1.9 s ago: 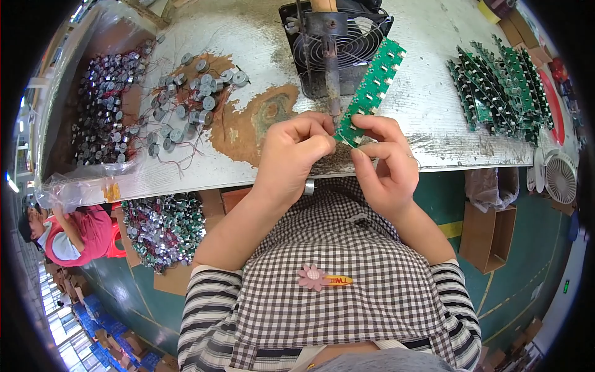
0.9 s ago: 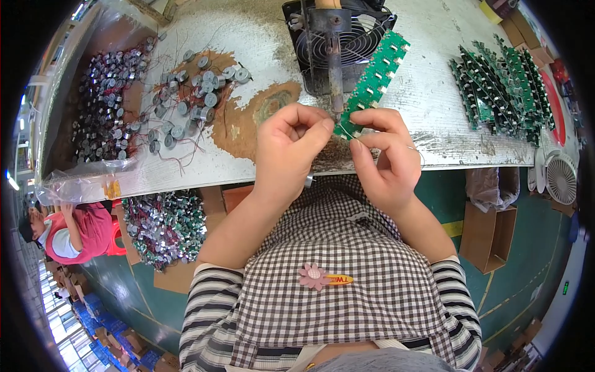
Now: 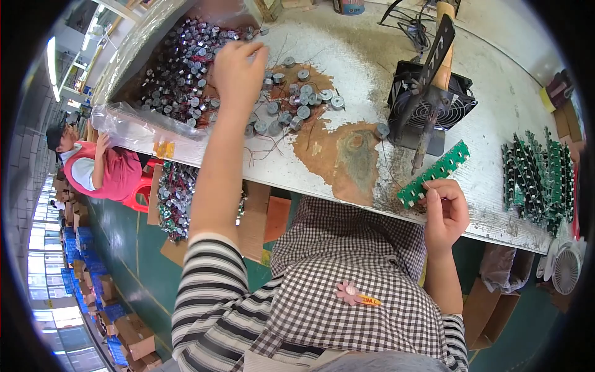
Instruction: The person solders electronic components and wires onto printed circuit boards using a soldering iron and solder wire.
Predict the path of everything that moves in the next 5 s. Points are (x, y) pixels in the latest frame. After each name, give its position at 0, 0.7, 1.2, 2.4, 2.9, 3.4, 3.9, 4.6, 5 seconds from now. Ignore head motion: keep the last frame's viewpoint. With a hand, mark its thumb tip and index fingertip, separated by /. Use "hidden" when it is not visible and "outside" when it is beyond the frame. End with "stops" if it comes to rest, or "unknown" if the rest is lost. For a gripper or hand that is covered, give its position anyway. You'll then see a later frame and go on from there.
long green circuit board strip: (434, 174) (435, 169) (435, 169) (436, 169) (437, 165) (431, 183) (429, 183) (423, 170) (426, 174)
thin solder wire: (427, 187) (426, 194) (417, 198) (414, 194) (414, 188) (433, 189) (425, 187) (414, 184) (416, 193)
small round metal component with wires: hidden (343, 183) hidden hidden hidden (364, 157) (370, 134) (368, 130) (373, 136)
left hand: (268, 52)/(260, 45) (350, 132)/(352, 123) (393, 182)/(389, 185) (400, 183)/(396, 181) (401, 181)/(397, 179) (370, 144)/(369, 122) (298, 58)/(297, 57) (380, 174)/(379, 175) (395, 188)/(388, 185)
right hand: (432, 192)/(433, 194) (427, 197)/(429, 200) (418, 198)/(426, 200) (416, 198)/(422, 200) (416, 192)/(423, 192) (436, 193)/(436, 194) (438, 191)/(437, 193) (417, 190)/(421, 189) (418, 197)/(424, 197)

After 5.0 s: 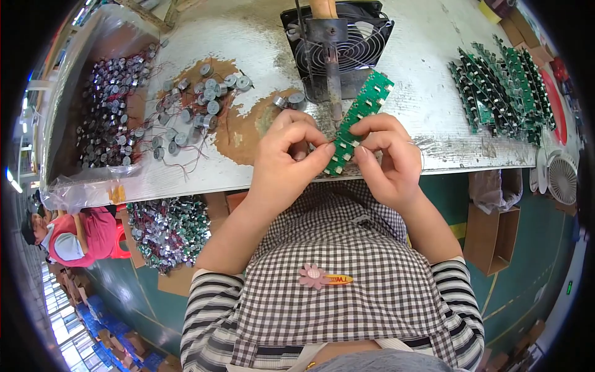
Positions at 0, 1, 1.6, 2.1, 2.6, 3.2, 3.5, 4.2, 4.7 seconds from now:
long green circuit board strip: (358, 121) (359, 121) (356, 115) (361, 137) (353, 136) (347, 132) (349, 134) (349, 126) (348, 139)
thin solder wire: (353, 145) (350, 150) (346, 138) (372, 131) (366, 129) (354, 137) (354, 146) (342, 138) (351, 150)
left hand: (328, 148)/(320, 148) (331, 153)/(324, 152) (328, 140)/(323, 143) (328, 148)/(320, 138) (196, 101)/(186, 89) (295, 142)/(301, 136) (324, 145)/(321, 146) (326, 138)/(321, 140) (326, 139)/(320, 142)
right hand: (358, 148)/(365, 147) (355, 150)/(362, 151) (352, 142)/(358, 141) (377, 137)/(378, 138) (375, 131)/(374, 133) (357, 141)/(363, 141) (357, 147)/(364, 146) (350, 143)/(357, 141) (354, 153)/(362, 153)

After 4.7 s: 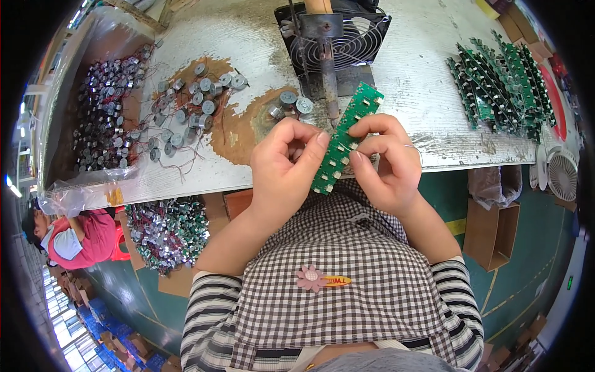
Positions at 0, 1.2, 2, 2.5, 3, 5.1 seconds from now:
long green circuit board strip: (347, 139) (348, 148) (346, 147) (338, 146) (337, 144) (338, 155)
thin solder wire: (350, 150) (368, 132) (364, 131) (362, 141) (345, 144) (347, 145)
left hand: (324, 139)/(318, 142) (262, 105)/(249, 92) (237, 118)/(224, 93) (242, 135)/(243, 134) (308, 142)/(309, 143) (327, 147)/(322, 146)
right hand: (353, 153)/(361, 152) (372, 137)/(375, 139) (370, 133)/(374, 135) (366, 142)/(373, 143) (351, 147)/(359, 144) (349, 149)/(356, 145)

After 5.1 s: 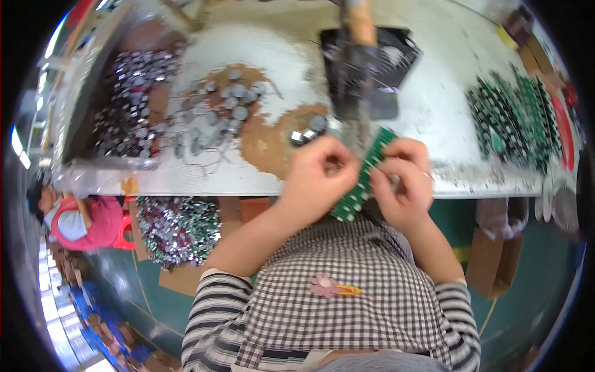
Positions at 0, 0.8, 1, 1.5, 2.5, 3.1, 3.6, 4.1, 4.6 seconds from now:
thin solder wire: (373, 166) (376, 160) (377, 158) (379, 154) (370, 159) (372, 164) (369, 162) hidden hidden
left hand: (354, 166)/(350, 164) (226, 92)/(221, 94) (191, 77)/(189, 78) (320, 155)/(321, 154) (352, 160)/(353, 159) (357, 162)/(353, 163) (357, 159)/(353, 162) (231, 110)/(225, 101) (213, 102)/(212, 98)
right hand: (375, 171)/(381, 167) (397, 153)/(399, 156) (398, 152)/(399, 156) (385, 161)/(388, 161) (375, 164)/(382, 164) (376, 170)/(382, 167) (374, 167)/(379, 166) (383, 165)/(387, 164) (384, 161)/(388, 162)

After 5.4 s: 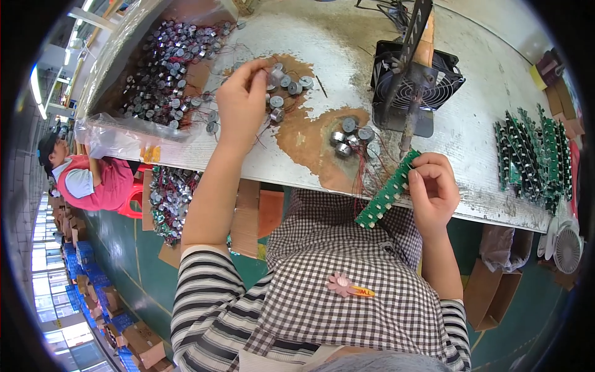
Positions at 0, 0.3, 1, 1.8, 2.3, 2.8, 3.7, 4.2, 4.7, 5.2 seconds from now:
long green circuit board strip: (390, 190) (389, 189) (381, 190) (380, 194) (378, 196) (379, 196) (380, 194) (377, 199) (353, 182) (313, 162)
small round metal component with wires: hidden hidden (333, 198) hidden hidden hidden hidden hidden (345, 202) hidden
left hand: (266, 75)/(268, 66) (239, 48)/(215, 28) (343, 168)/(345, 167) (387, 169)/(384, 168) (385, 170)/(382, 169) (384, 166)/(382, 163) (391, 158)/(385, 157) (385, 163)/(378, 151) (314, 173)/(323, 161) (285, 157)/(301, 149)
right hand: (412, 172)/(416, 173) (410, 173)/(415, 173) (411, 180)/(417, 182) (403, 181)/(408, 181) (403, 183)/(408, 182) (403, 181)/(408, 180) (403, 173)/(409, 175) (401, 181)/(406, 181) (396, 201)/(414, 191) (321, 182)/(323, 178)

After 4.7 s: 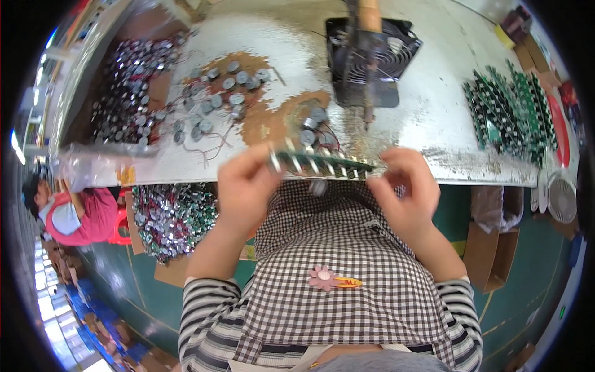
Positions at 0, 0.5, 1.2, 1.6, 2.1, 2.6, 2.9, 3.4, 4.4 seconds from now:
long green circuit board strip: (323, 165) (276, 151) (287, 141) (282, 146) (275, 145) (243, 184) (148, 209) hidden hidden
left hand: (282, 163)/(289, 149) (249, 152)/(264, 141) (268, 132)/(284, 138) (273, 136)/(290, 146) (260, 141)/(280, 141) (235, 174)/(256, 180) (140, 210)/(153, 208) (141, 189)/(130, 183) (403, 171)/(406, 176)
right hand: (371, 177)/(388, 163) (288, 170)/(288, 166) (306, 149)/(306, 139) (290, 154)/(301, 152) (304, 151)/(308, 152) (253, 181)/(262, 181) (283, 193)/(286, 193) (360, 188)/(355, 174) (432, 184)/(439, 190)

